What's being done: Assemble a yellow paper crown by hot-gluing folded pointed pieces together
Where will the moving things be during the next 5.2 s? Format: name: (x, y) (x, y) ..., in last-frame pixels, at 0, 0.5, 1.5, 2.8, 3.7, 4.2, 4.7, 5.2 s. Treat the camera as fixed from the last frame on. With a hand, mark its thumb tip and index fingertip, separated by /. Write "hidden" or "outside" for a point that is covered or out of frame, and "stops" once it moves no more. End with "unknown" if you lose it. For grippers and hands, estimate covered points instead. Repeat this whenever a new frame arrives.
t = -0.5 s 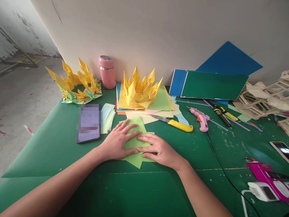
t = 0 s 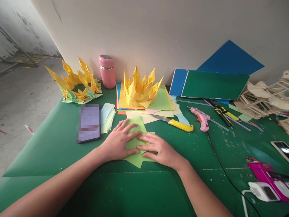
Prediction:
yellow utility knife: (177, 124) (177, 124) (177, 124) (171, 121) (172, 138) (172, 138) (164, 147) (164, 147)
folded light green paper sheet: (134, 135) (135, 135) (136, 136) (134, 136) (133, 140) stops
left hand: (139, 152)/(142, 133) (141, 153)/(142, 133) (140, 152)/(142, 132) (142, 155)/(142, 137) (135, 137)/(140, 132) (136, 136)/(140, 132) (138, 141)/(140, 130) (138, 142)/(139, 130)
right hand: (142, 155)/(136, 148) (142, 154)/(136, 149) (146, 133)/(140, 132) (171, 123)/(167, 116) (176, 139)/(165, 136) (176, 139)/(165, 136) (166, 148)/(157, 143) (165, 149)/(156, 143)

